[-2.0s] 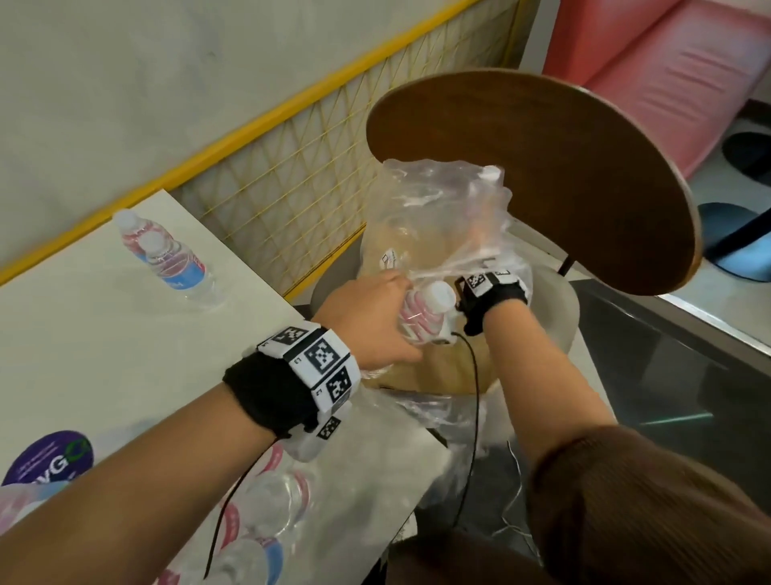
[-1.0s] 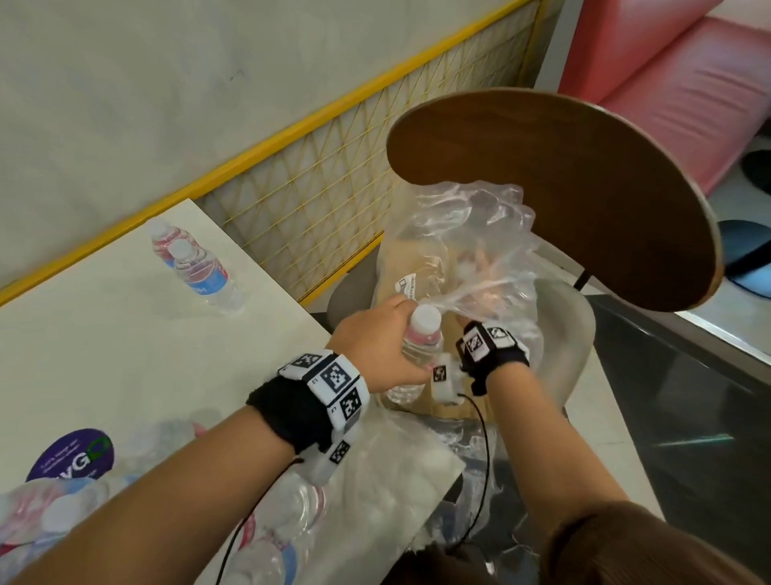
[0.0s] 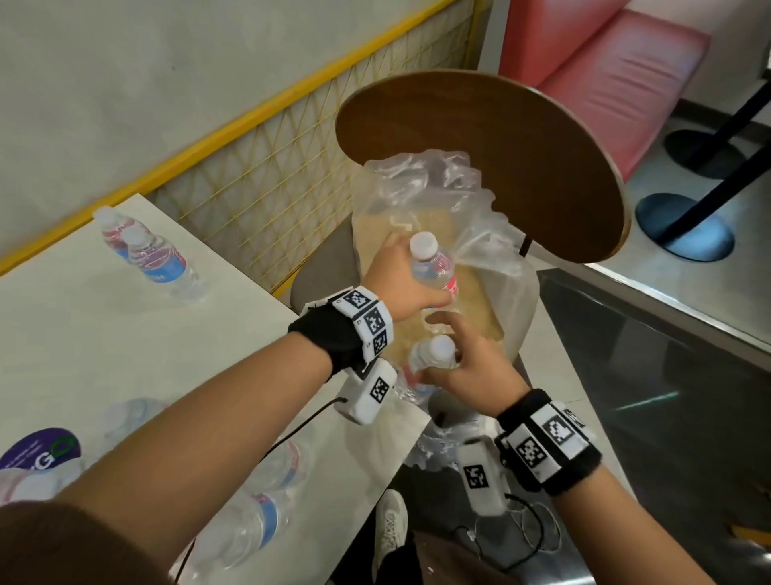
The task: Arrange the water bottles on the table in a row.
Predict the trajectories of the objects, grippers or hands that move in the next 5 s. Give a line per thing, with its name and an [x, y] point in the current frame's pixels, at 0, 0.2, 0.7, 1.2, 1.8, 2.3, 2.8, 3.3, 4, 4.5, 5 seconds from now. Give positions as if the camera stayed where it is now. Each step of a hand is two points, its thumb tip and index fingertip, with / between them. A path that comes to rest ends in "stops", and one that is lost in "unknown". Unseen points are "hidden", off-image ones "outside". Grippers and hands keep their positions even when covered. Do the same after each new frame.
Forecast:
small water bottle: [431, 268] [404, 261] [325, 282] [305, 369] [280, 401] [269, 408] [273, 409] [253, 396] [132, 360] [140, 359] [140, 359]
small water bottle: [425, 365] [389, 360] [378, 333] [338, 408] [323, 425] [301, 438] [309, 439] [291, 407] [192, 330] [168, 306] [161, 293]
left hand: [457, 300]/[433, 251] [434, 277]/[404, 234] [350, 292]/[336, 265] [317, 389]/[319, 347] [276, 365]/[277, 330] [226, 423]/[244, 388] [248, 406]/[268, 377] [248, 365]/[241, 374] [122, 351]/[129, 332] [126, 348]/[135, 329] [125, 344]/[133, 325]
right hand: [416, 376]/[426, 323] [378, 374]/[378, 322] [372, 327]/[417, 278] [325, 431]/[322, 382] [300, 419]/[294, 375] [274, 377]/[263, 350] [303, 403]/[322, 368] [303, 377]/[299, 358] [198, 308]/[199, 285] [172, 288]/[178, 257] [167, 267]/[169, 249]

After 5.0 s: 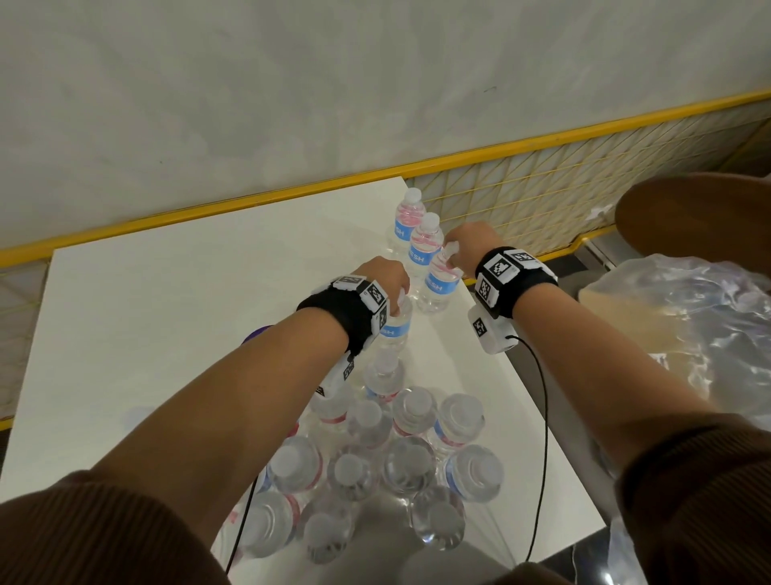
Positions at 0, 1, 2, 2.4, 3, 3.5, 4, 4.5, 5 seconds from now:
small water bottle: [395, 321] [395, 321] [419, 337] [455, 321] [458, 305] [457, 305] [455, 311] [468, 308] [468, 308]
small water bottle: [383, 378] [383, 378] [383, 378] [384, 379] [384, 379] [383, 381] [383, 376] [450, 374] [477, 361]
left hand: [397, 305]/[401, 292] [396, 307]/[401, 295] [416, 333]/[406, 306] [397, 382]/[402, 359] [396, 379]/[401, 357] [398, 380]/[404, 356] [390, 356]/[386, 339] [453, 344]/[445, 334] [421, 421]/[425, 389]
right hand: [450, 260]/[452, 245] [450, 272]/[449, 247] [417, 326]/[420, 304] [457, 305]/[469, 295] [468, 290]/[467, 274] [466, 288]/[467, 276] [459, 291]/[456, 267] [441, 368]/[468, 363] [484, 338]/[475, 319]

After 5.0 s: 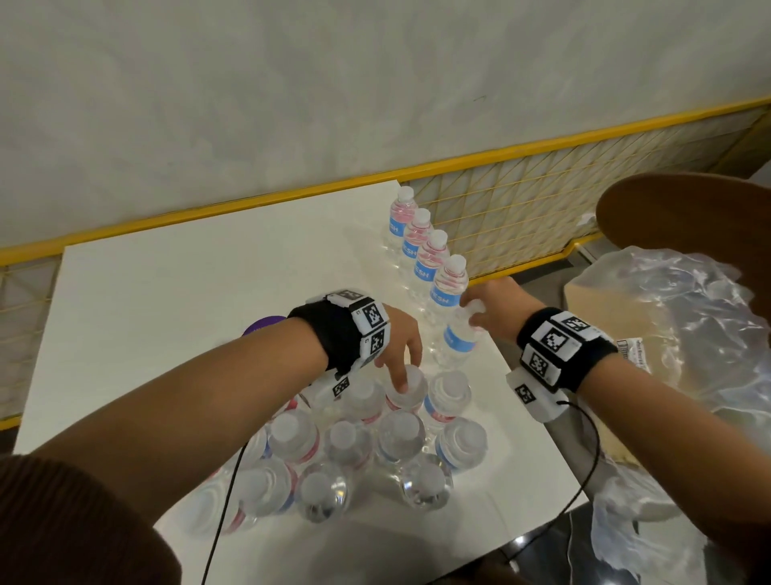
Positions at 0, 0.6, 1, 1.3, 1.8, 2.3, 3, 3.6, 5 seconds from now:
small water bottle: [460, 333] [467, 318] [464, 312] stops
small water bottle: [405, 390] [406, 388] [425, 352] [444, 349] [485, 356] [489, 350] [482, 344] stops
small water bottle: [446, 397] [446, 397] [446, 397] [446, 397] [451, 398] [448, 398] [398, 326] [345, 260] [366, 229]
small water bottle: [460, 444] [460, 444] [460, 444] [460, 444] [460, 444] [460, 444] [458, 442] [395, 296] [387, 248]
left hand: [411, 392]/[415, 367] [406, 388]/[425, 373] [440, 338]/[418, 336] [457, 325]/[437, 333] [447, 386]/[475, 375] [459, 398]/[469, 379] [409, 320]/[397, 305] [356, 249]/[348, 228] [376, 206]/[380, 196]
right hand: [471, 320]/[463, 304] [481, 302]/[466, 283] [431, 358]/[440, 331] [461, 339]/[457, 327] [497, 348]/[488, 326] [493, 336]/[503, 327] [457, 448]/[447, 414] [408, 275]/[392, 266] [391, 225]/[391, 210]

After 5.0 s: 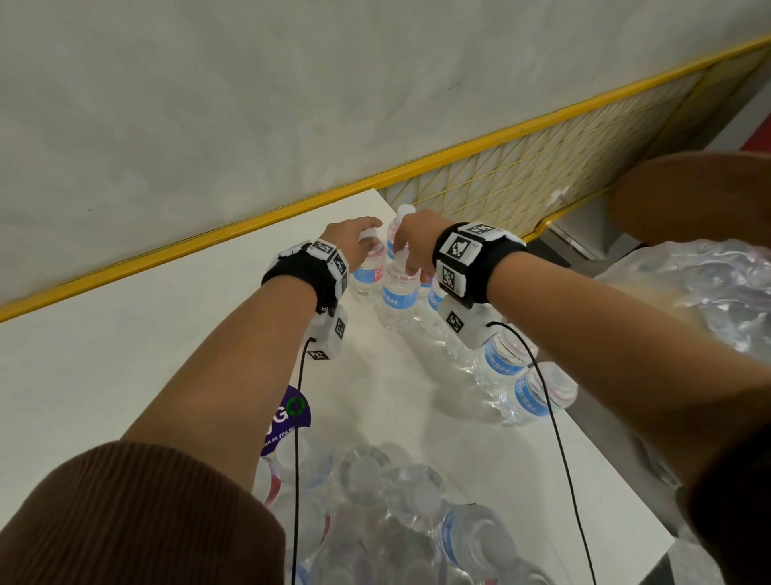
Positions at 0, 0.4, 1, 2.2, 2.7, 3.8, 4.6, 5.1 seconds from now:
small water bottle: [367, 264] [368, 261] [369, 265] [371, 256] [370, 255] [370, 241] stops
small water bottle: [400, 287] [397, 284] [397, 285] [392, 286] [391, 283] [393, 258] stops
small water bottle: [364, 473] [364, 473] [364, 473] [364, 473] [364, 473] [381, 456] [401, 342] [401, 327]
small water bottle: [417, 495] [417, 495] [417, 495] [417, 495] [417, 495] [428, 477] [441, 362] [443, 352]
left hand: [373, 234]/[375, 219] [377, 237]/[378, 218] [374, 244]/[376, 223] [375, 230]/[376, 220] [374, 232]/[373, 215] [395, 451]/[390, 429] [406, 324]/[412, 303] [404, 309]/[420, 290]
right hand: [405, 262]/[399, 241] [399, 262]/[401, 241] [401, 263]/[399, 244] [394, 266]/[398, 243] [395, 267]/[394, 240] [448, 493]/[425, 457] [454, 352]/[442, 327] [466, 334]/[440, 318]

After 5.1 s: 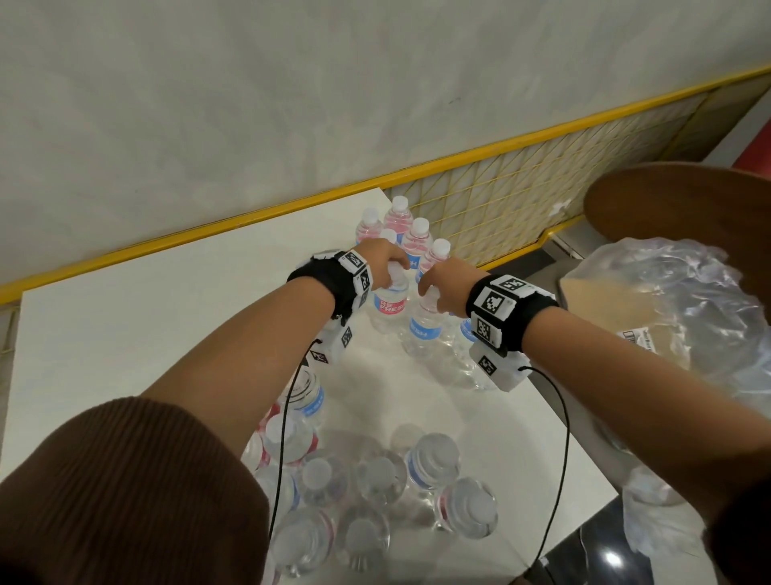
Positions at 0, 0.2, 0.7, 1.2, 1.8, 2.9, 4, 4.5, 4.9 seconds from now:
small water bottle: [389, 298] [388, 305] [393, 307] [395, 298] [397, 292] [399, 287] [407, 283] stops
small water bottle: [424, 321] [425, 322] [424, 323] [423, 322] [418, 315] [419, 312] [422, 320] [469, 382] [469, 382]
left hand: [390, 278]/[405, 265] [403, 280]/[385, 270] [401, 288]/[405, 270] [403, 275]/[402, 256] [407, 262]/[412, 256] [395, 273]/[402, 246] [409, 303]/[404, 259] [458, 438]/[458, 428] [437, 486]/[463, 459]
right hand: [439, 299]/[420, 287] [431, 305]/[427, 286] [429, 304]/[440, 300] [433, 300]/[420, 287] [433, 296]/[419, 280] [442, 307]/[432, 273] [448, 329]/[440, 303] [451, 493]/[477, 470] [473, 526]/[472, 489]

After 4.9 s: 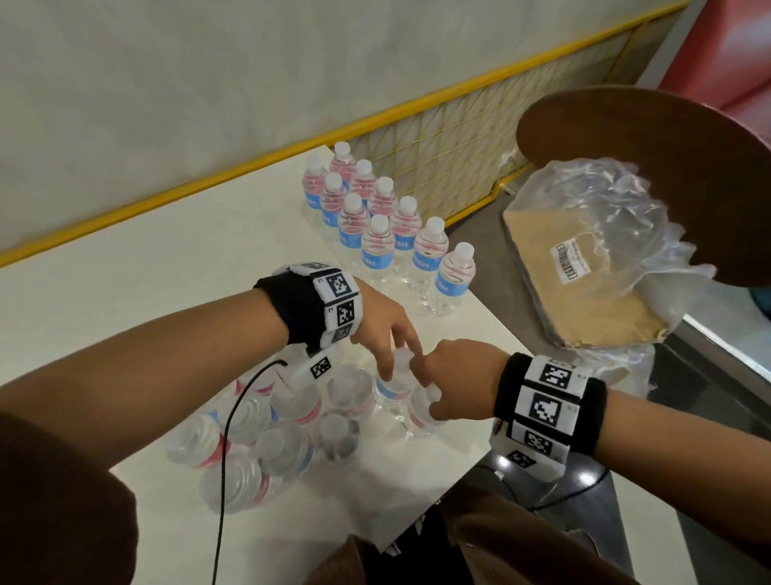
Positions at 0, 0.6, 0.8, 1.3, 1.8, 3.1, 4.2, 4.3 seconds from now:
small water bottle: [453, 276] [453, 276] [453, 276] hidden hidden [455, 276] [460, 254] [460, 254]
small water bottle: [396, 376] [390, 296] [395, 294] [397, 290] [395, 288] [396, 279] stops
small water bottle: [423, 408] [430, 318] [429, 313] [429, 309] [428, 311] [424, 298] stops
left hand: [395, 378]/[419, 359] [392, 270]/[387, 267] [409, 273]/[387, 265] [406, 267]/[414, 252] [408, 266]/[409, 251] [399, 254]/[411, 240] [401, 253]/[403, 241] [403, 255]/[404, 239]
right hand: [428, 404]/[427, 379] [443, 300]/[427, 289] [440, 294]/[426, 282] [441, 288]/[425, 280] [433, 287]/[431, 280] [459, 262]/[467, 237] [430, 284]/[429, 262] [429, 283]/[429, 262]

